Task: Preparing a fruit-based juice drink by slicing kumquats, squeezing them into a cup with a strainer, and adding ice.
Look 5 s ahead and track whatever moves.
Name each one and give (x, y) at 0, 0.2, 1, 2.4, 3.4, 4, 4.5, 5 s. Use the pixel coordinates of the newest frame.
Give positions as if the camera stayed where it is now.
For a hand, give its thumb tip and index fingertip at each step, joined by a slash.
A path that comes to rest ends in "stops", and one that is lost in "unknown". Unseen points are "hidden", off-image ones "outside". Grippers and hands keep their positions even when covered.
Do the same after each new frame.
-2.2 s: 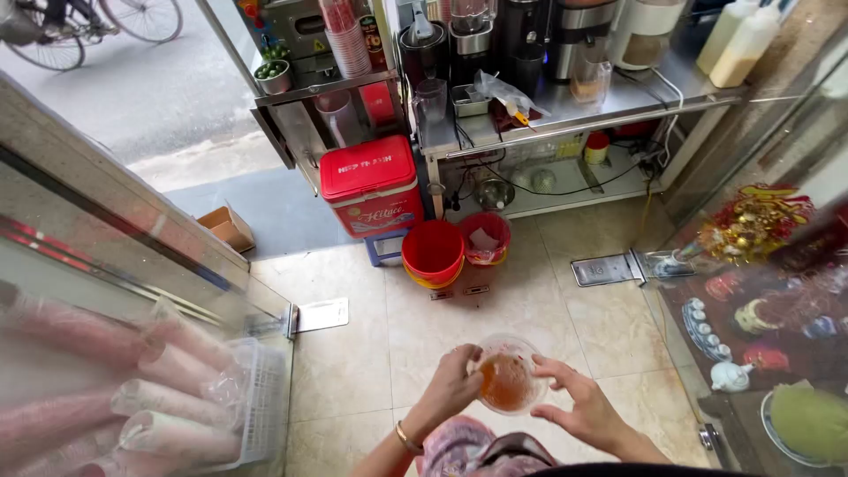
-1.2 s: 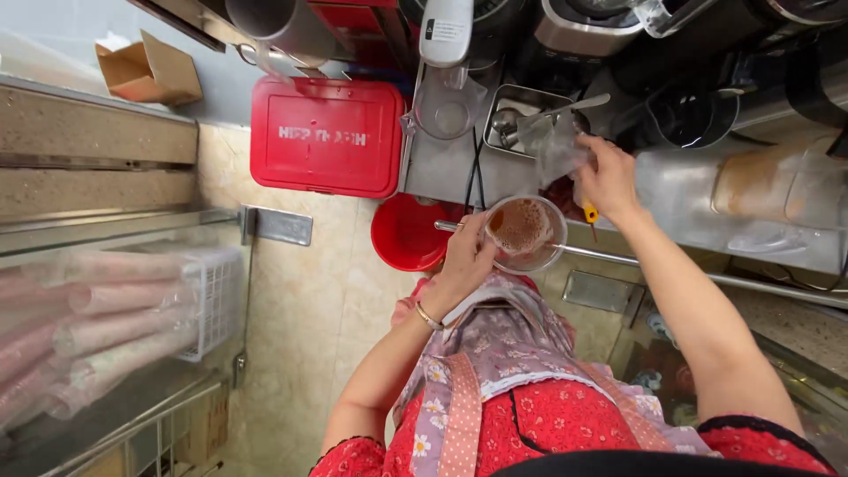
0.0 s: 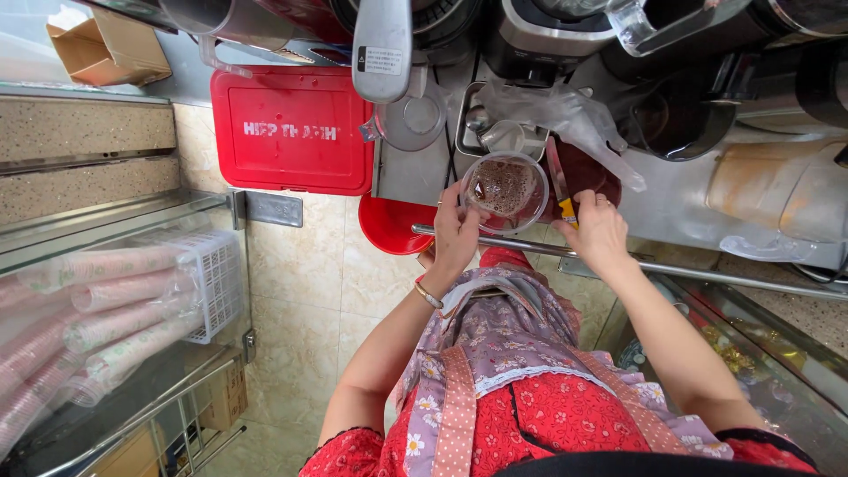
clear plastic cup of tea: (505, 192) (503, 193) (504, 191) (503, 197) (503, 197) (503, 197) (503, 197) (531, 197)
yellow-handled knife: (562, 189) (565, 190) (624, 203) (449, 214) (294, 232) (450, 269) (556, 200) (581, 197)
metal bowl of kumquats: outside outside outside outside outside (390, 197) (419, 176) (410, 183)
left hand: (473, 210)/(470, 180) (473, 207)/(467, 183) (474, 205)/(469, 178) (304, 152)/(277, 131) outside (365, 208)/(370, 186) (404, 200)/(398, 178) (417, 204)/(415, 180)
right hand: (557, 225)/(577, 201) (573, 219)/(583, 201) (614, 215)/(630, 205) (428, 236)/(430, 213) (288, 255)/(302, 236) (446, 284)/(455, 265) (529, 215)/(552, 194) (564, 212)/(586, 194)

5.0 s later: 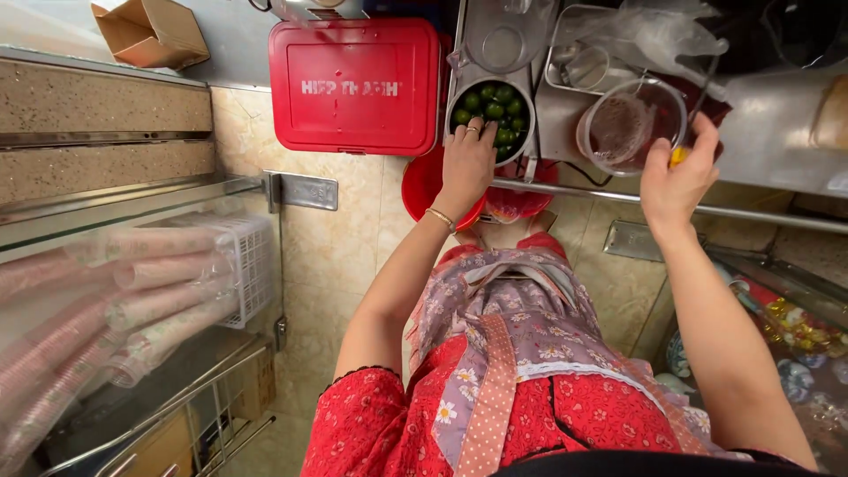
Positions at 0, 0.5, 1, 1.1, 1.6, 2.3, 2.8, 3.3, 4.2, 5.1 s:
yellow-handled knife: (690, 123) (564, 216) (540, 232) (540, 235) (525, 223) (528, 223) (551, 235) (534, 221) (581, 236) (539, 231)
green kumquat: hidden (509, 194) (531, 220) (531, 220) (529, 226) (531, 234) (544, 199) (546, 119) (543, 103) (543, 103)
left hand: (492, 150)/(492, 122) (501, 199)/(510, 184) (519, 229)/(524, 214) (520, 228)/(524, 215) (523, 236)/(521, 222) (523, 237)/(524, 226) (553, 210)/(547, 190) (532, 140)/(546, 111) (494, 148)/(488, 122) (511, 212)/(520, 187)
right hand: (666, 145)/(696, 119) (571, 241)/(559, 214) (555, 259)/(548, 216) (553, 261)/(548, 217) (543, 250)/(539, 228) (546, 249)/(541, 232) (557, 249)/(548, 230) (546, 238)/(544, 213) (592, 227)/(565, 199) (555, 253)/(551, 212)

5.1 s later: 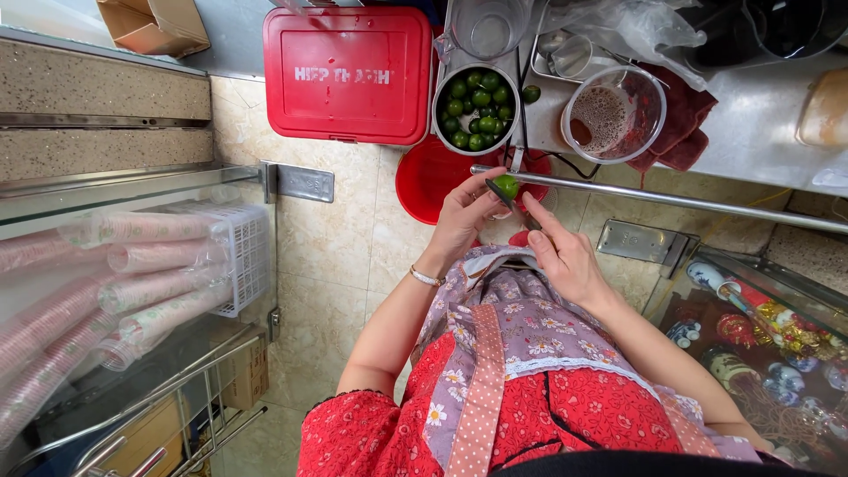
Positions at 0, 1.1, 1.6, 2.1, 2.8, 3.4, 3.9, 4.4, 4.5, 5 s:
yellow-handled knife: (518, 212) (519, 192) (533, 225) (525, 213) (520, 213) (525, 208) (515, 190) (530, 200) (529, 202) (508, 184)
green-yellow kumquat: (505, 188) (523, 209) (527, 196) (549, 106) (536, 106) stops
left hand: (492, 193)/(502, 169) (516, 212)/(521, 200) (529, 207)/(525, 182) (541, 128)/(553, 99) (485, 105)/(467, 93) (492, 182)/(500, 164) (506, 196)/(502, 185) (502, 185)/(503, 167) (501, 184)/(504, 166) (506, 188)/(509, 178)
right hand: (533, 234)/(531, 193) (540, 224)/(532, 197) (534, 234)/(531, 208) (529, 223)/(531, 194) (534, 229)/(527, 206) (537, 229)/(538, 187) (531, 216)/(527, 175) (540, 221)/(540, 181) (542, 224)/(542, 181) (527, 213)/(532, 170)

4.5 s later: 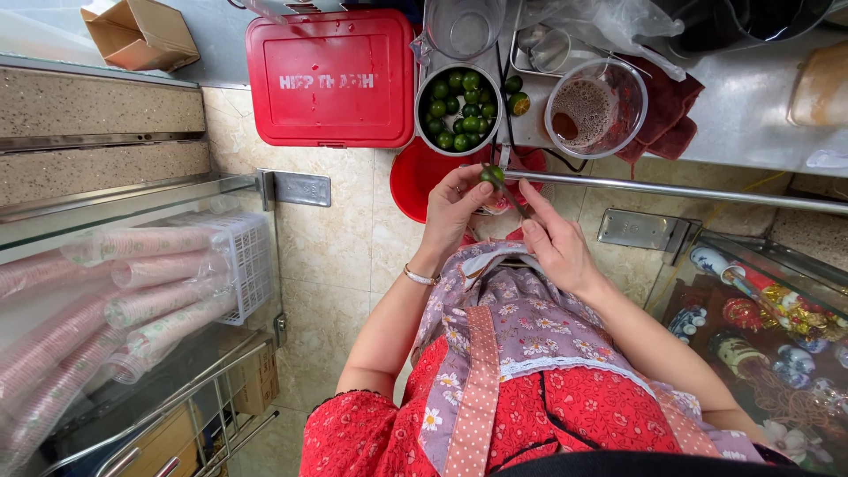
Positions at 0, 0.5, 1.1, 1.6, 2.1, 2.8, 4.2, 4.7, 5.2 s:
yellow-handled knife: (514, 203) (492, 185) (508, 192) (506, 178) (521, 215) (507, 205) (525, 186) (505, 199) (509, 191)
green kumquat: (492, 176) (498, 185) (499, 183) (510, 194) (536, 141) (525, 128) stops
green kumquat: hidden hidden hidden hidden hidden hidden (474, 140) (499, 185) (507, 187)
left hand: (485, 186)/(488, 167) (491, 188)/(494, 178) (491, 186)/(493, 173) (502, 199)/(505, 187) (534, 151)/(538, 127) (480, 108)/(463, 115) (464, 146)/(466, 134) (492, 193)/(495, 177) (501, 194)/(500, 178)
right hand: (528, 224)/(526, 180) (512, 214)/(515, 170) (523, 215)/(522, 171) (528, 211)/(520, 186) (529, 227)/(517, 205) (518, 218)/(520, 195) (537, 204)/(529, 167) (527, 224)/(517, 179) (523, 211)/(515, 184)

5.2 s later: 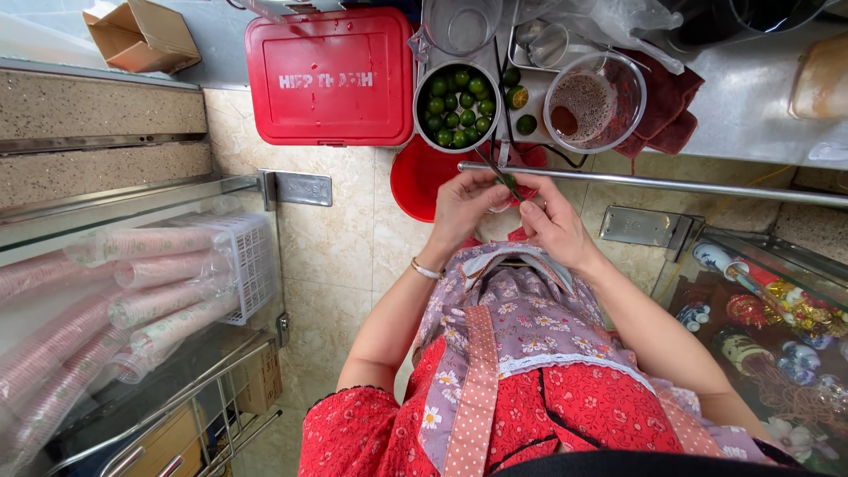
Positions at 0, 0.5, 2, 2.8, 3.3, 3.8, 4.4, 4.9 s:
yellow-handled knife: (509, 187) (504, 174) (513, 196) (517, 200) (501, 192) (497, 168) (506, 184) (554, 212)
green kumquat: (506, 183) (511, 190) (533, 102) stops
green kumquat: hidden hidden hidden hidden (494, 177) (507, 189) (503, 188) (515, 176)
left hand: (500, 190)/(500, 174) (504, 194)/(509, 183) (426, 101)/(422, 84) (461, 90)/(450, 71) (490, 188)/(491, 167) (502, 196)/(501, 182) (500, 189)/(499, 182) (510, 186)/(510, 169)
right hand: (522, 207)/(514, 180) (528, 212)/(520, 184) (534, 221)/(526, 196) (536, 225)/(528, 202) (519, 213)/(513, 173) (515, 196)/(520, 186) (530, 218)/(520, 189) (557, 206)/(538, 176)

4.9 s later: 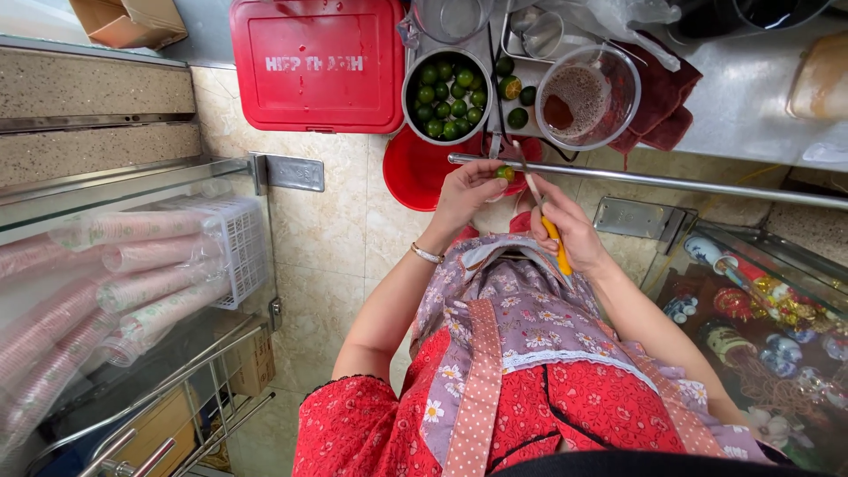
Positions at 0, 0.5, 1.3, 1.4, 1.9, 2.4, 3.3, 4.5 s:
yellow-handled knife: (543, 212) (651, 164) outside outside outside stops
metal bowl of kumquats: (447, 97) (447, 97) (446, 94) (446, 95) (303, 109) outside outside hidden
green kumquat: (517, 118) (517, 118) (517, 118) (517, 118) (517, 118) (517, 118) (517, 118) (462, 181)
green kumquat: (505, 174) (509, 115) (504, 104) stops
small metal strainer: (542, 34) (542, 34) (542, 34) (542, 34) (542, 34) (542, 34) (542, 34) (422, 210)
left hand: (500, 183)/(502, 165) (512, 120)/(508, 116) (465, 120)/(451, 132) (460, 126)/(443, 126) (330, 139)/(330, 133) outside (402, 154)/(392, 138) (382, 198)/(392, 185)
right hand: (546, 206)/(529, 174) (667, 199)/(689, 156) outside outside (528, 142)/(507, 120) (341, 198)/(329, 177) (479, 167)/(485, 143) (461, 199)/(462, 164)

